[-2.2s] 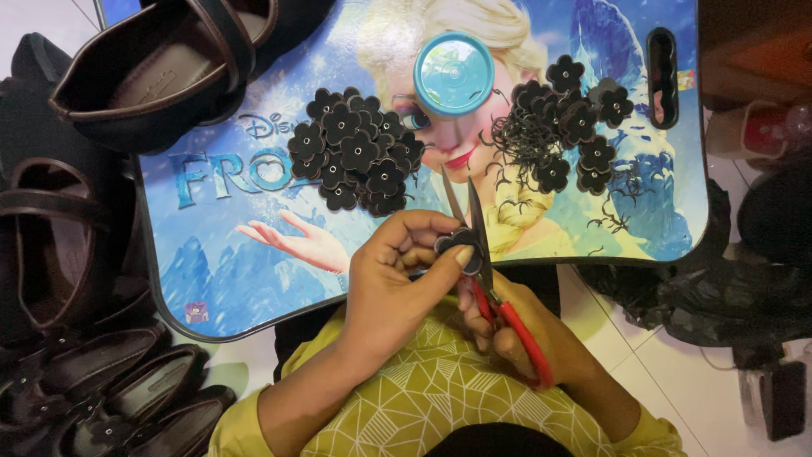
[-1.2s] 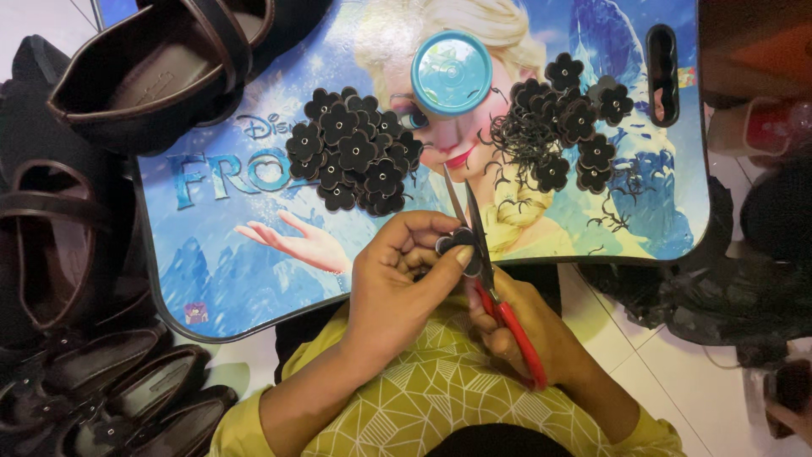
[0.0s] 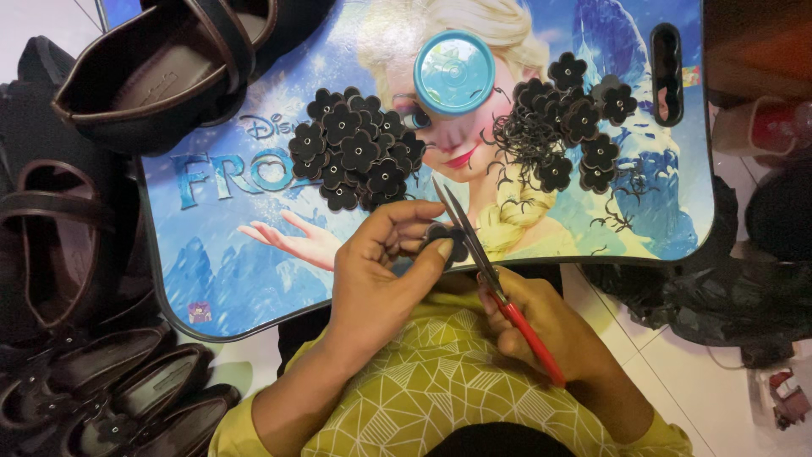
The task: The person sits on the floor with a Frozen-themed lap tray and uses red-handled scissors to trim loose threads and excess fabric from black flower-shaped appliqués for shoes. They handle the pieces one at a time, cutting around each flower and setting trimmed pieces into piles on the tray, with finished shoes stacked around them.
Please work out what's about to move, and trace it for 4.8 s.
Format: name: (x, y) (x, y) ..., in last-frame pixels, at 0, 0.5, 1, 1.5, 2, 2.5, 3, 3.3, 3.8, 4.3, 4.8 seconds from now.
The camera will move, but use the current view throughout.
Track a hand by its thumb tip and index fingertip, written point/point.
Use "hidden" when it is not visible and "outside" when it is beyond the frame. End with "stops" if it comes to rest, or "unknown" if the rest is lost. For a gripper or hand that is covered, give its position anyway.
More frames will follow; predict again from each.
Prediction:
black flower appliqué: (447, 244) (440, 240) (441, 235) (452, 245) (451, 245) (444, 243) (446, 239) (457, 246) (468, 251) (463, 252) (457, 250)
left hand: (445, 247)/(439, 210) (435, 242)/(427, 205) (445, 245)/(428, 196) (457, 259)/(443, 210) (455, 259)/(440, 209) (445, 254)/(430, 206) (445, 249)/(434, 204) (454, 254)/(447, 212) (468, 257)/(462, 225) (465, 256)/(459, 226) (458, 255)/(450, 223)
right hand: (509, 346)/(483, 303) (511, 350)/(498, 317) (508, 345)/(479, 305) (510, 348)/(479, 301) (508, 350)/(490, 309) (511, 355)/(497, 315) (512, 348)/(481, 307) (512, 349)/(477, 304) (500, 340)/(480, 302) (511, 346)/(487, 308) (509, 349)/(490, 311)

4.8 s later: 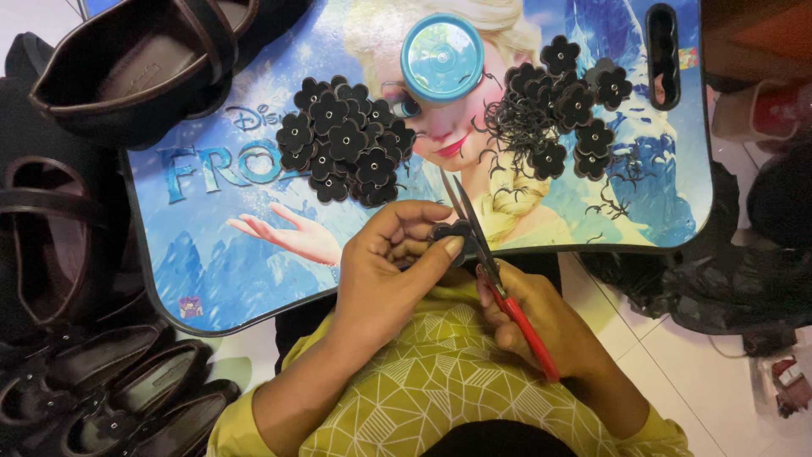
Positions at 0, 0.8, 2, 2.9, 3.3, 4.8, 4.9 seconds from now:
left hand: (453, 246)/(445, 214) (437, 241)/(428, 207) (453, 247)/(437, 208) (454, 244)/(435, 205) (443, 241)/(424, 199) (462, 250)/(452, 217) (463, 249)/(451, 217)
right hand: (504, 340)/(487, 302) (506, 342)/(495, 308) (502, 341)/(478, 293) (506, 342)/(491, 302) (506, 345)/(496, 307) (497, 333)/(472, 288) (504, 336)/(466, 280)

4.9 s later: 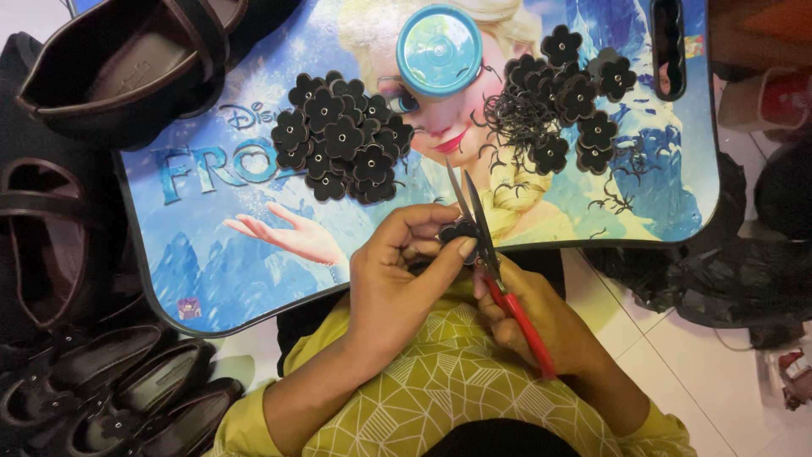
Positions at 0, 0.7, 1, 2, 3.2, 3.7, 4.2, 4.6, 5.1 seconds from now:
black flower appliqué: (459, 241) (455, 238) (447, 237) (439, 231) (444, 238) (438, 233) (446, 231) (455, 240) (461, 244)
left hand: (463, 246)/(451, 213) (458, 245)/(445, 209) (447, 244)/(438, 206) (451, 243)/(431, 193) (452, 253)/(425, 192) (446, 248)/(417, 189) (442, 236)/(425, 192) (454, 246)/(442, 204) (465, 248)/(456, 220)
right hand: (506, 334)/(468, 276) (504, 337)/(494, 296) (506, 338)/(493, 302) (504, 340)/(486, 301) (510, 344)/(505, 310) (504, 345)/(508, 310) (507, 337)/(477, 297) stops

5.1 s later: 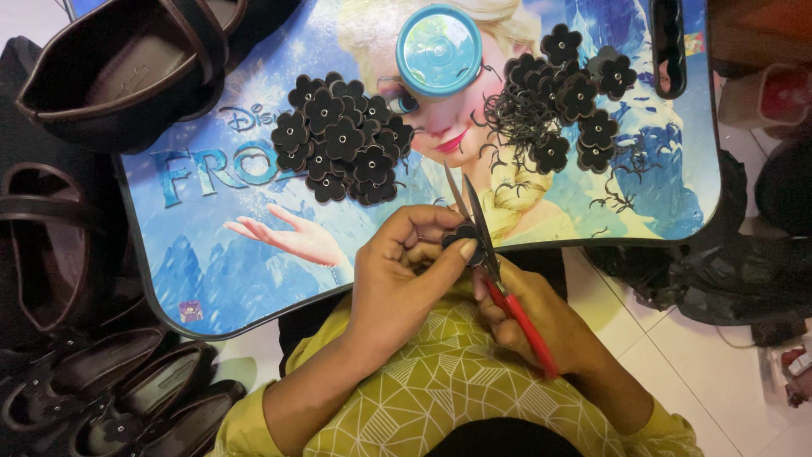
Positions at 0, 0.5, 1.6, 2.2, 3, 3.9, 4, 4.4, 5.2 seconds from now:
red-handled scissors: (494, 277) (497, 277) (497, 278) (499, 280) (503, 282) (511, 294) (524, 267) (602, 257) (637, 204)
black flower appliqué: (462, 244) (459, 246) (454, 246) (443, 241) (434, 233) (336, 160) stops
left hand: (467, 248)/(457, 220) (460, 247)/(454, 219) (454, 251)/(448, 219) (441, 247)/(432, 213) (429, 241)/(420, 202) (297, 186)/(257, 148) (322, 194)/(295, 160) (465, 241)/(471, 200) (560, 159)/(575, 94)
right hand: (507, 334)/(477, 295) (509, 337)/(486, 294) (509, 338)/(498, 300) (509, 343)/(508, 309) (510, 345)/(524, 310) (502, 330)/(521, 309) (517, 303)/(544, 300) (593, 285)/(569, 269) (636, 233)/(583, 231)

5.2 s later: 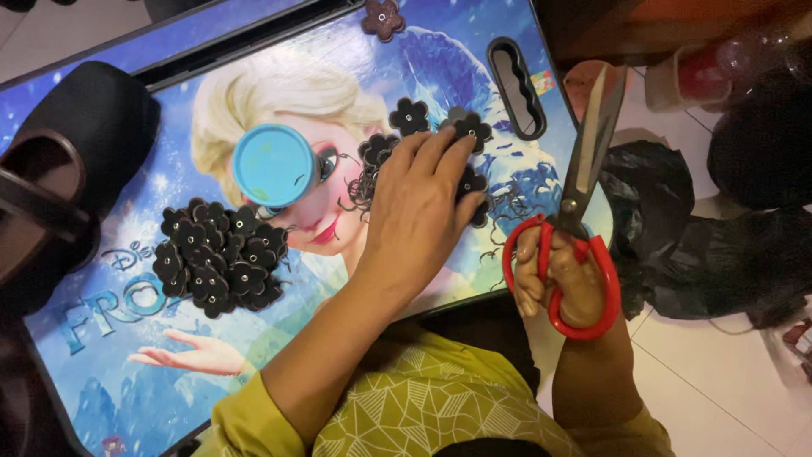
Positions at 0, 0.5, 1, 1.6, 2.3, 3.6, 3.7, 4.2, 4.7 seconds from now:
red-handled scissors: (567, 222) (563, 223) (587, 215) (529, 166) (481, 278) (433, 330) stops
black flower appliqué: (466, 189) (464, 191) (375, 246) (374, 219) stops
black flower appliqué: (473, 207) (473, 207) (473, 207) (472, 201) (347, 260) (350, 314) (349, 316) (345, 318) (338, 319)
left hand: (474, 198)/(466, 137) (468, 199)/(458, 176) (390, 250)/(379, 218) (424, 261)/(415, 227) (377, 257)/(375, 225) (382, 302)/(375, 274) (381, 303)/(374, 275) (382, 303)/(372, 273) (372, 306)/(357, 261)
right hand: (569, 255)/(526, 256) (565, 263)/(524, 263) (523, 259)/(543, 231) (493, 196)/(528, 173) (489, 335)/(454, 299) (439, 400)/(417, 340) (438, 402)/(418, 341) (436, 405)/(433, 351) (438, 403)/(444, 358)

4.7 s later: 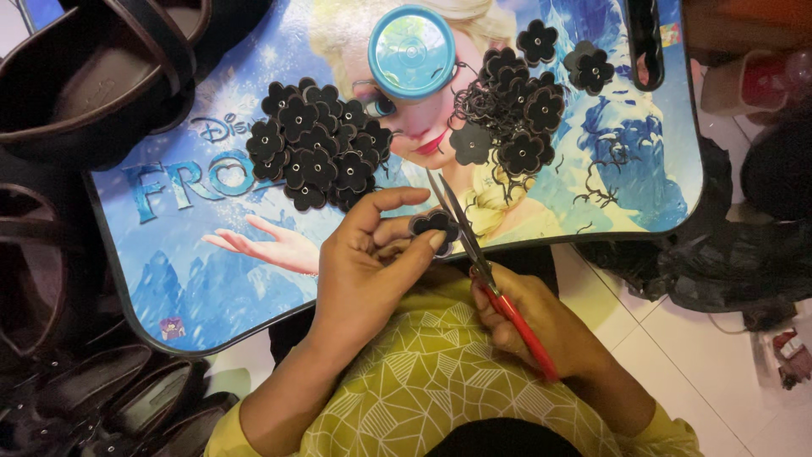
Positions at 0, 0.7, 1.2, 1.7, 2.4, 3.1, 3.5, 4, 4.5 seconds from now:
black flower appliqué: (434, 232) (422, 233) (419, 229) (441, 241) (449, 245) (446, 244) (440, 242) (427, 240) (418, 230)
left hand: (434, 241)/(424, 195) (425, 243)/(381, 156) (420, 236)/(396, 172) (438, 247)/(433, 217) (455, 248)/(444, 222) (451, 250)/(443, 218) (441, 251)/(434, 215) (433, 249)/(424, 206) (423, 236)/(411, 198)
right hand: (497, 338)/(483, 308) (503, 342)/(502, 317) (512, 331)/(489, 310) (499, 339)/(464, 296) (488, 335)/(462, 297) (495, 336)/(474, 300) (496, 339)/(478, 302) (498, 340)/(485, 306) (497, 342)/(494, 313)

